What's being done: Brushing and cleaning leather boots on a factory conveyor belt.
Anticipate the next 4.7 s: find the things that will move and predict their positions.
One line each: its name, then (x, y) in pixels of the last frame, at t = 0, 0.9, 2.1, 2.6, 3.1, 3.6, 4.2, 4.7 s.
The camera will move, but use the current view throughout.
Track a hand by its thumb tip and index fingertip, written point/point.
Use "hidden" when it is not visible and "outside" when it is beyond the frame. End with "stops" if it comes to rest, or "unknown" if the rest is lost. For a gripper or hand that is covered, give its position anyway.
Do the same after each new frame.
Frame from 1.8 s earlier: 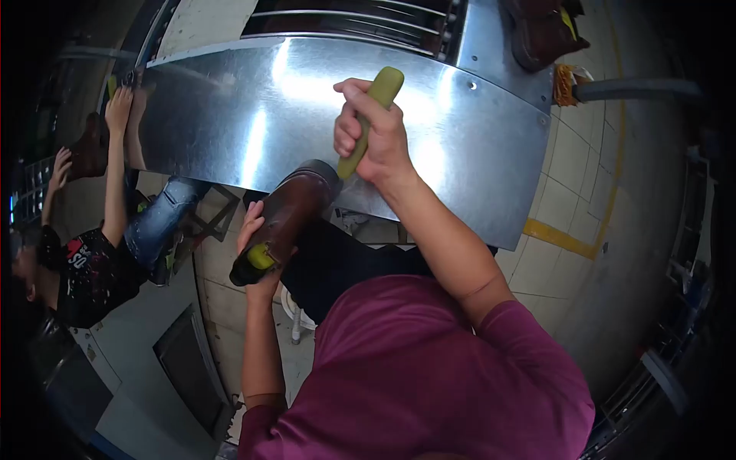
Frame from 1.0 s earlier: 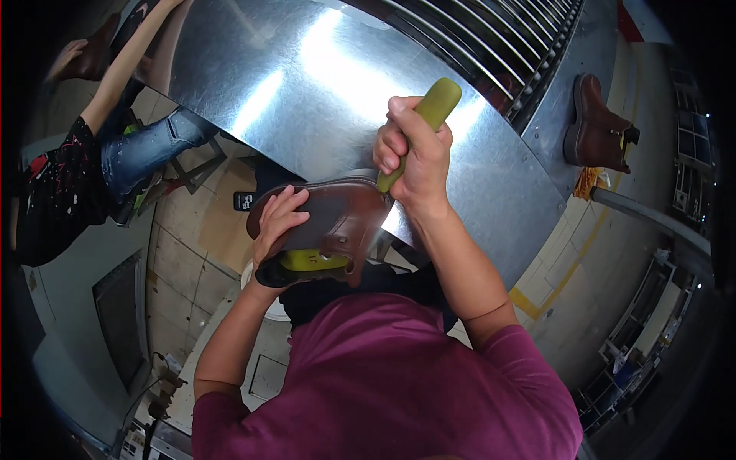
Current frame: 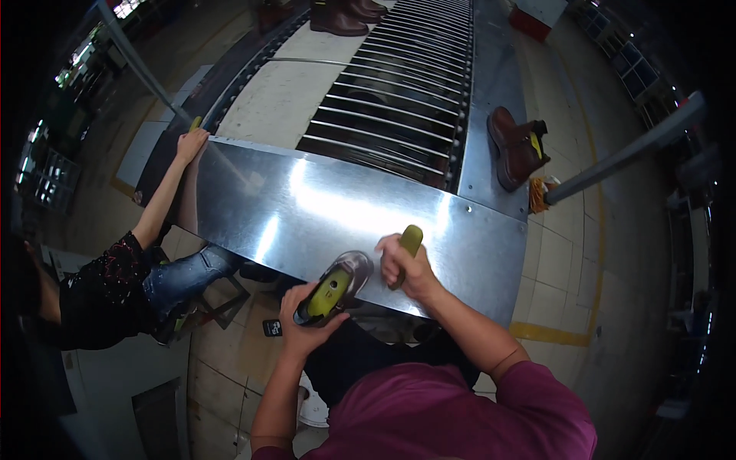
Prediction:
olive-green stick tool: (404, 255) (389, 214) (350, 196) (344, 212) (343, 219) (377, 305) (433, 295) (441, 282)
brown leather ankle boot: (333, 290) (313, 296) (317, 263) (315, 262) (319, 265) (328, 256) (331, 231) (321, 233)
left hand: (344, 314)/(318, 285) (329, 323)/(309, 298) (295, 251)/(298, 245) (297, 251)/(302, 245) (298, 251)/(304, 246) (315, 247)/(312, 242) (302, 224)/(316, 214) (311, 221)/(305, 209)
right hand: (387, 245)/(379, 251) (383, 187)/(374, 199) (337, 174)/(336, 188) (331, 191)/(334, 200) (324, 203)/(330, 214) (346, 304)/(354, 308) (432, 269)/(414, 271) (425, 272)/(426, 263)

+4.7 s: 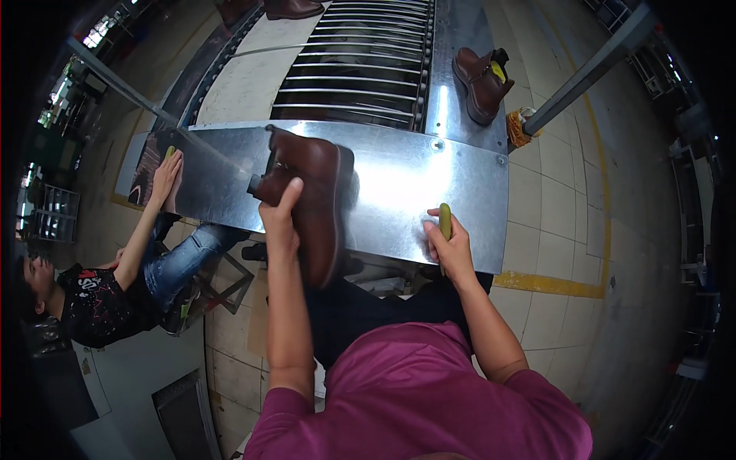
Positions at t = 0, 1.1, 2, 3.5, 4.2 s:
olive-green stick tool: (445, 233) (321, 28) (443, 168) (239, 213) (387, 206)
brown leather ankle boot: (311, 195) (319, 188) (319, 236) (298, 283) (298, 237)
left hand: (297, 184)/(291, 174) (330, 203)/(308, 183) (327, 268)/(310, 233) (312, 302)/(294, 294) (255, 262)/(232, 241)
right hand: (426, 224)/(427, 215) (320, 50)/outside (420, 158)/(414, 152) (263, 215)/(259, 208) (365, 198)/(360, 189)

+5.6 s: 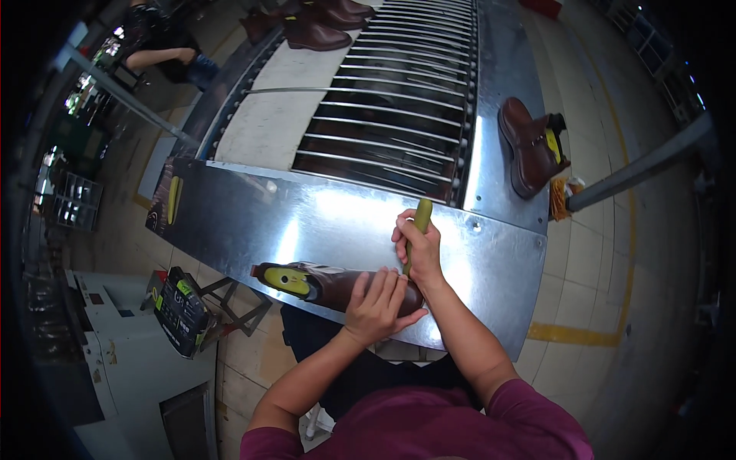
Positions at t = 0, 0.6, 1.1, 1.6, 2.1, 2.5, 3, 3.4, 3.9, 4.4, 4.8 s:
olive-green stick tool: (417, 233) (479, 245) (476, 244) (477, 245) (476, 243) (476, 241) (476, 241) (475, 242) (397, 298) (395, 315) (447, 296)
brown leather ankle boot: (339, 289) (333, 283) (333, 283) (333, 283) (333, 283) (333, 283) (333, 283) (333, 283) (328, 285) (311, 293) (279, 346)
left hand: (423, 309)/(400, 279) (424, 301)/(404, 272) (426, 302)/(404, 270) (426, 301)/(404, 270) (427, 302)/(405, 270) (426, 301)/(405, 270) (426, 299)/(405, 269) (415, 316)/(401, 288) (355, 279)/(291, 270) (322, 283)/(298, 274) (275, 349)/(266, 335)
right hand: (405, 220)/(402, 219) (471, 224)/(469, 221) (468, 225)/(466, 221) (468, 224)/(466, 222) (470, 223)/(468, 221) (469, 222)/(467, 220) (468, 221)/(465, 220) (467, 221)/(465, 219) (380, 308)/(376, 291) (377, 325)/(372, 313) (426, 289)/(423, 278)

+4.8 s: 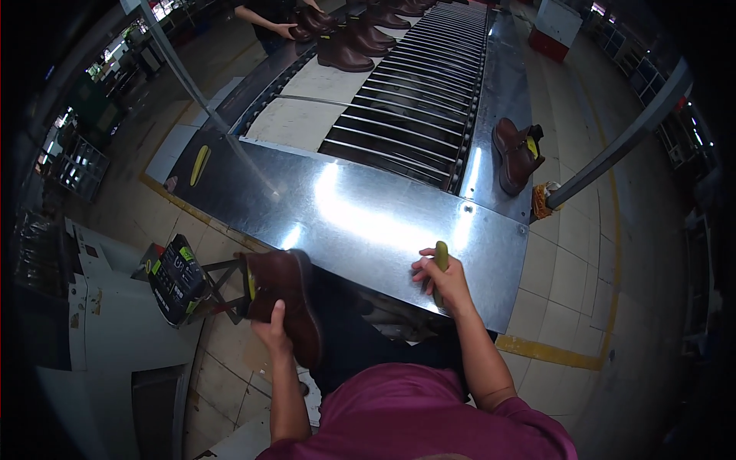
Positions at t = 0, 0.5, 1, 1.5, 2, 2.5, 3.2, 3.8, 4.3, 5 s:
olive-green stick tool: (440, 271) (467, 240) (469, 242) (469, 242) (469, 242) (469, 242) (464, 244) (397, 235) (343, 135) (296, 144)
brown leather ankle boot: (283, 299) (285, 312) (312, 278) (316, 254) (365, 232) (337, 263) (325, 286) (327, 292) (336, 295) (336, 291)
brown leather ankle boot: hidden hidden hidden (254, 145) (254, 145) (254, 145) (254, 145) (254, 145) (319, 155) (277, 170)
left hand: (278, 302)/(271, 291) (282, 321)/(271, 308) (309, 289)/(299, 275) (321, 254)/(311, 243) (376, 238)/(365, 222) (320, 287)/(309, 249) (320, 316)/(300, 284) (330, 317)/(307, 284) (332, 305)/(332, 293) (332, 305)/(328, 288)
right hand: (423, 260)/(420, 254) (449, 235)/(461, 220) (449, 238)/(462, 223) (451, 237)/(463, 225) (452, 236)/(464, 223) (411, 254)/(414, 218) (445, 242)/(458, 224) (381, 214)/(385, 207) (330, 150)/(334, 124) (245, 126)/(249, 120)

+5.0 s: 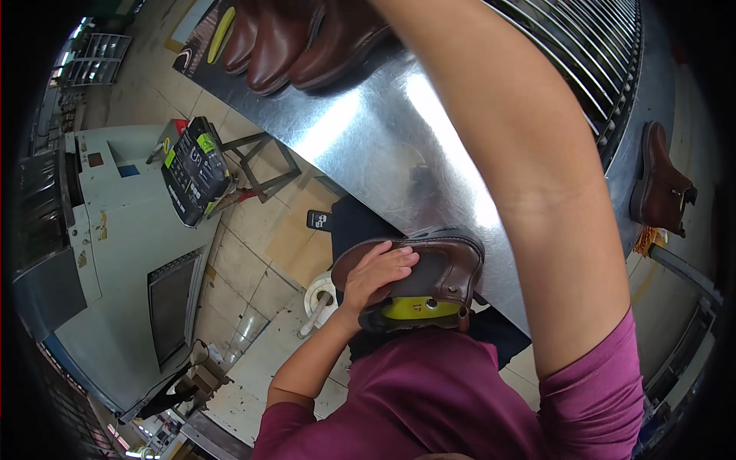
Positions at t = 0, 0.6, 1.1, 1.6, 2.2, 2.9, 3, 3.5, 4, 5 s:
olive-green stick tool: (388, 17) (293, 29) (540, 141) (544, 251) (514, 199) (588, 263) (592, 270) (580, 279) stops
brown leather ankle boot: (414, 282) (406, 279) (410, 267) (389, 262) (405, 273) (483, 249) (494, 245) (478, 237) (334, 305) hidden
brown leather ankle boot: (342, 46) (306, 72) stops
left hand: (400, 288)/(403, 271) (402, 285)/(403, 270) (404, 293)/(391, 253) (390, 293)/(368, 239) (391, 302)/(381, 264) (444, 257)/(495, 237) (456, 248)/(509, 226) (485, 306)/(449, 243) (313, 334)/(288, 310) outside
right hand: outside (256, 48)/(257, 35) (521, 82)/(498, 67) (555, 204)/(537, 209) (507, 149)/(493, 161) (547, 226)/(569, 209) (554, 233)/(575, 217) (502, 261)/(498, 233) (490, 184)/(486, 169) (477, 187)/(471, 176)

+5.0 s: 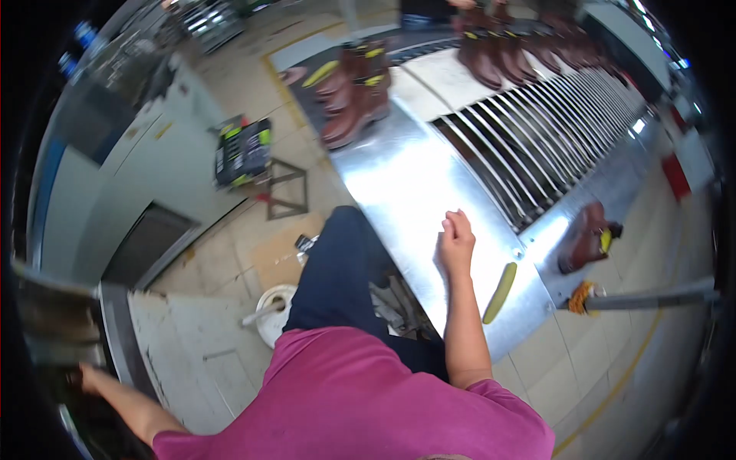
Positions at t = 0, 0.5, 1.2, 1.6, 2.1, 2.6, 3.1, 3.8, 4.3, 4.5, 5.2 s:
brown leather ankle boot: (357, 112) (357, 112) (479, 170) (500, 193) (526, 211) (543, 223) (553, 210) (533, 179) (506, 200) (499, 194) (503, 188)
left hand: (87, 353)/(92, 376) (340, 125)/(326, 104) (462, 161)/(478, 148) (499, 161)/(515, 166) (508, 167)/(516, 157) (502, 189)/(538, 155) (491, 152)/(492, 140) (474, 209)/(463, 202) (471, 188)/(508, 161) (467, 194)/(492, 179) (475, 195)/(498, 183)
right hand: (453, 224)/(452, 217) (468, 229)/(470, 221) (511, 216)/(497, 190) (516, 226)/(520, 209) (497, 223)/(540, 225) (499, 227)/(535, 217) (496, 224)/(531, 218) (496, 216)/(528, 216) (476, 230)/(510, 206) (470, 215)/(503, 194) (475, 211)/(498, 207)

